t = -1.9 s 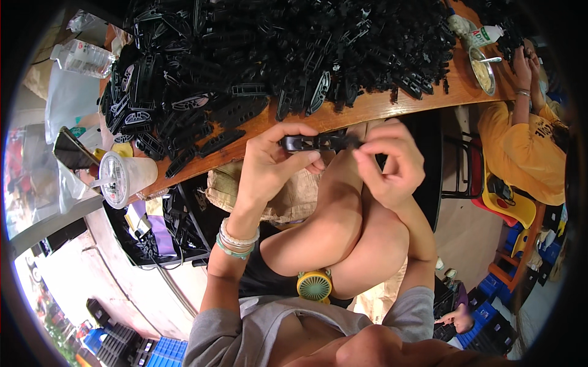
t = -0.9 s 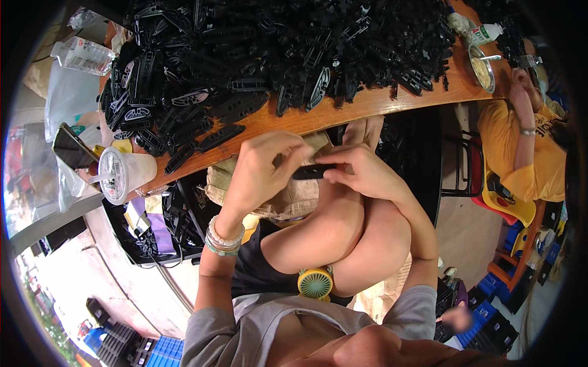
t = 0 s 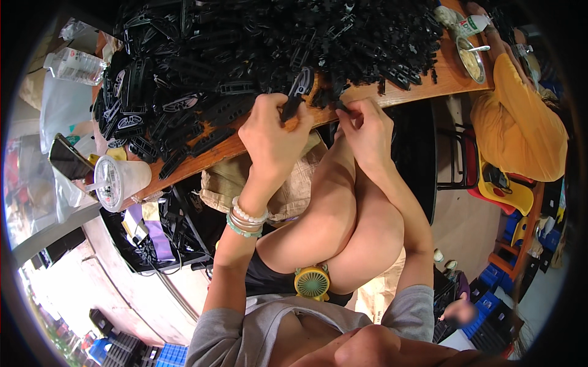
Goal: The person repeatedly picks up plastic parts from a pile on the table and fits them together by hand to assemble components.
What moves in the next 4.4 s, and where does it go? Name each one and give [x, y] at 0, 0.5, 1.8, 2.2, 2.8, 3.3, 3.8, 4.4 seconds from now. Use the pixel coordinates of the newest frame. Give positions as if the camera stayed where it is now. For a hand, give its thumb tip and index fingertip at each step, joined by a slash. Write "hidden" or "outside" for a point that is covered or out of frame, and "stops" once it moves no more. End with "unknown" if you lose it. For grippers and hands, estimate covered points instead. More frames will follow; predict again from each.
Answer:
black toy car body with white window print: [297, 94] [298, 125] hidden hidden hidden hidden hidden hidden
black plastic toy car body: [269, 99] [269, 99] [267, 102] [268, 98] [257, 121] [288, 144] [282, 146] [280, 146]
small black plastic insert: [342, 107] [337, 122] hidden hidden hidden hidden hidden hidden
small black plastic insert: hidden hidden hidden hidden [310, 114] [306, 137] [304, 140] [297, 143]
left hand: [294, 103]/[285, 98] [293, 135]/[291, 116] [272, 114]/[265, 107] [277, 109]/[273, 98] [250, 130]/[249, 128] [289, 153]/[284, 135] [292, 151]/[286, 135] [288, 154]/[279, 140]
right hand: [340, 112]/[349, 111] [350, 122]/[354, 115] [321, 130]/[314, 120] [333, 107]/[328, 99] [321, 121]/[316, 114] [316, 142]/[310, 131] [312, 143]/[311, 136] [304, 152]/[299, 130]

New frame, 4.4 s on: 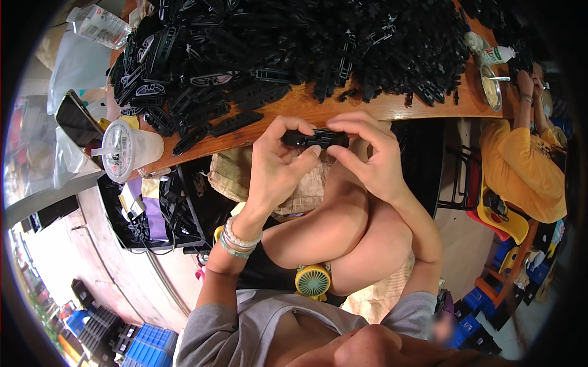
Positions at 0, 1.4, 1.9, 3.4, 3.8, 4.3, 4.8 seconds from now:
black plastic toy car body: [236, 123] [243, 124] [288, 133] [310, 152] hidden hidden hidden
small black plastic insert: [347, 95] [340, 107] [339, 115] [328, 151] hidden hidden hidden
left hand: [315, 148]/[308, 133] [243, 132]/[234, 124] [305, 147]/[288, 106] [310, 162]/[312, 148] [292, 127]/[293, 120] [272, 86]/[277, 66] [260, 99]/[264, 93]
right hand: [332, 149]/[331, 127] [350, 111]/[347, 101] [351, 123]/[350, 113] [324, 164]/[321, 140] [323, 152]/[318, 139] [354, 61]/[355, 54] [353, 66]/[355, 60]

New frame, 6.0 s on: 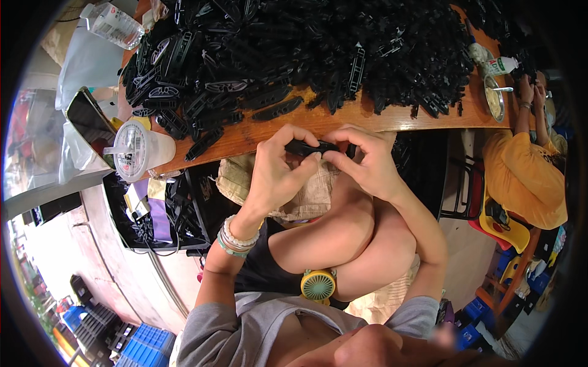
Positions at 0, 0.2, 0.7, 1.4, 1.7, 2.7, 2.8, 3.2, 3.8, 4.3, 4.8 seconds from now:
black toy car body with white window print: [312, 148] [305, 163] hidden hidden hidden hidden hidden hidden hidden hidden hidden
black plastic toy car body: [277, 108] [277, 108] [285, 108] [308, 137] [311, 139] [307, 140] [307, 144] [291, 172] hidden hidden hidden
black plastic toy car body: hidden hidden hidden [336, 93] [336, 93] [336, 93] [336, 93] [336, 93] [310, 103] [306, 121] [301, 136]
left hand: [313, 156]/[311, 145] [302, 160]/[305, 150] [282, 119]/[280, 104] [315, 145]/[308, 126] [314, 145]/[308, 129] [310, 145]/[307, 131] [307, 148]/[305, 136] [303, 139]/[302, 134] [308, 116]/[295, 119] [299, 133]/[295, 111] [306, 141]/[302, 130]
right hand: [327, 158]/[327, 140] [320, 166]/[318, 152] [323, 104]/[321, 98] [328, 129]/[322, 122] [329, 140]/[321, 126] [325, 145]/[323, 129] [321, 152]/[319, 133] [319, 159]/[314, 151] [345, 102]/[347, 97] [340, 124]/[341, 114] [322, 145]/[320, 126]

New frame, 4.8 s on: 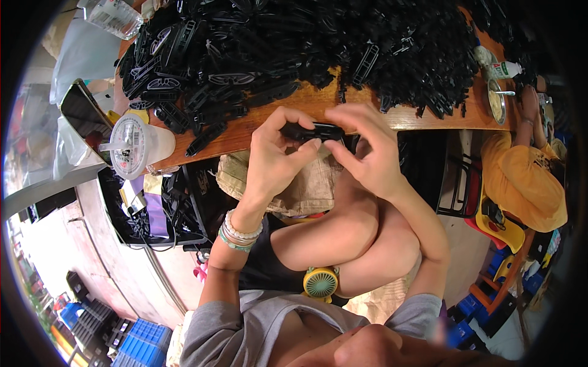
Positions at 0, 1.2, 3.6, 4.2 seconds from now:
black plastic toy car body: [273, 94] [301, 121] [311, 132] [314, 132]
small black plastic insert: [342, 94] [350, 105] [325, 130] hidden
left hand: [314, 137]/[309, 126] [313, 123]/[302, 107] [315, 140]/[310, 123] [318, 137]/[315, 122]
right hand: [330, 142]/[330, 123] [352, 109]/[355, 100] [331, 129]/[333, 122] [336, 125]/[338, 121]

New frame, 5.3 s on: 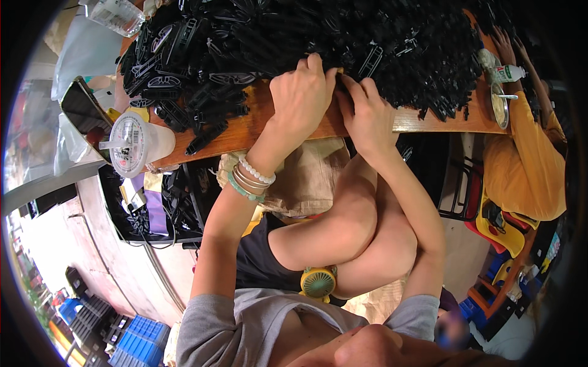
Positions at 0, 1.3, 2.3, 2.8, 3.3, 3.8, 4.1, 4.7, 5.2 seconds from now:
black plastic toy car body: hidden [294, 103] [298, 142] [284, 162] hidden hidden hidden hidden hidden
black plastic toy car body: hidden hidden hidden hidden [272, 98] [298, 119] [324, 120] [299, 129] [298, 163]
small black plastic insert: hidden [324, 96] [324, 96] [324, 96] [332, 101] [340, 110] [326, 113] hidden hidden
left hand: [333, 71]/[313, 62] [297, 112]/[279, 105] [297, 150]/[295, 136] [239, 95]/[237, 81] [271, 103]/[267, 82] [302, 125]/[300, 110] [311, 131]/[304, 106] [309, 134]/[300, 122] [291, 142]/[292, 135]
right hand: [343, 92]/[345, 79] [340, 103]/[341, 98] [313, 153]/[307, 128] [318, 129]/[315, 120] [337, 109]/[330, 98] [349, 109]/[342, 100] [337, 118]/[334, 107] [326, 131]/[327, 117] [312, 157]/[308, 145]

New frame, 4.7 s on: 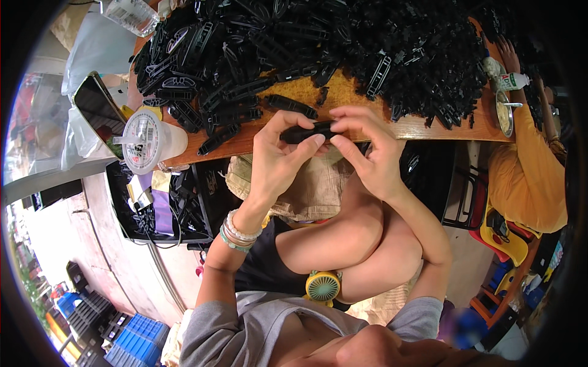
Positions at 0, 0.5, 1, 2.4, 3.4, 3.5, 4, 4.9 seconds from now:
black plastic toy car body: [310, 133] [307, 167] hidden hidden hidden hidden hidden hidden
black plastic toy car body: [290, 106] [290, 106] [307, 100] [309, 137] hidden hidden hidden hidden
left hand: [319, 138]/[310, 126] [301, 146]/[302, 139] [294, 115]/[300, 104] [309, 144]/[303, 132] [375, 92]/[377, 66] [364, 94]/[364, 69] [319, 90]/[318, 76] [308, 95]/[313, 80]
right hand: [336, 136]/[336, 123] [321, 161]/[318, 150] [334, 106]/[334, 98] [323, 147]/[315, 128] [389, 77]/[387, 59] [377, 82]/[376, 65] [371, 80]/[376, 70] [369, 98]/[371, 93]

